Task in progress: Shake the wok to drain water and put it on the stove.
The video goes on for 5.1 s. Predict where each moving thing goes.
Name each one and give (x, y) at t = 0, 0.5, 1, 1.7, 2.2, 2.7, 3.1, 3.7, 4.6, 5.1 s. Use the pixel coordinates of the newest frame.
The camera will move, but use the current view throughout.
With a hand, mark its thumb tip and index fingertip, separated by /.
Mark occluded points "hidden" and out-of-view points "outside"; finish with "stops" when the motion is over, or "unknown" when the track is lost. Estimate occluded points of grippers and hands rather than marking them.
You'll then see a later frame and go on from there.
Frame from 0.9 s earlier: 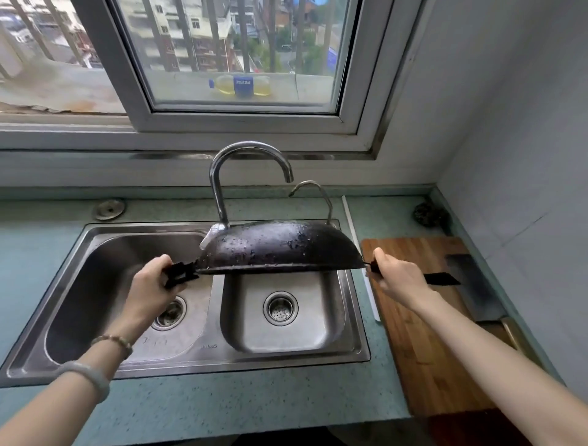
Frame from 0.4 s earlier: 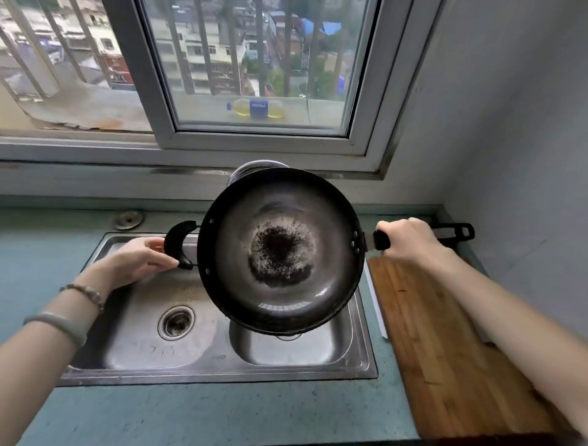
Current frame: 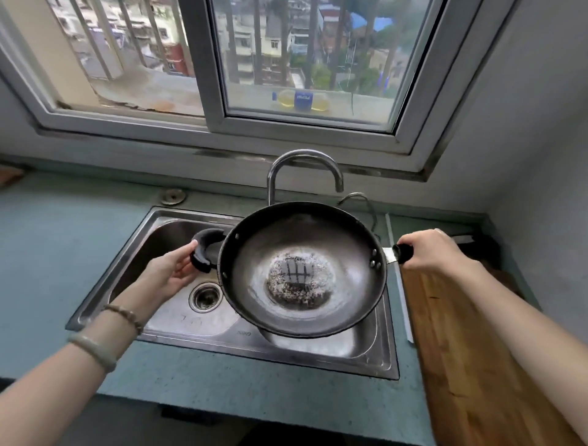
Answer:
black wok with long handle: (301, 270) (251, 317) outside outside outside hidden hidden hidden outside outside
left hand: (197, 244)/(197, 249) (85, 361)/(79, 373) outside unknown
right hand: (404, 262)/(399, 253) (350, 253)/(342, 246) (169, 341)/(153, 339) outside outside outside outside outside outside outside

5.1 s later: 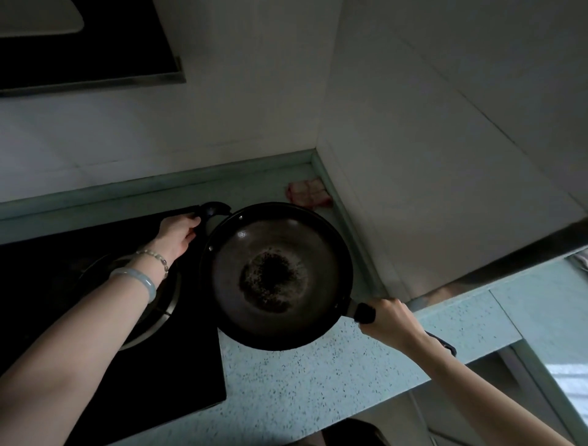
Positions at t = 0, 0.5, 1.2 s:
black wok with long handle: (276, 276) (273, 262) (273, 257)
left hand: (201, 221)/(199, 214) (200, 210)/(185, 210) (238, 299)/(206, 280)
right hand: (367, 320)/(366, 322) (343, 322)/(350, 311) (307, 336)/(311, 334)

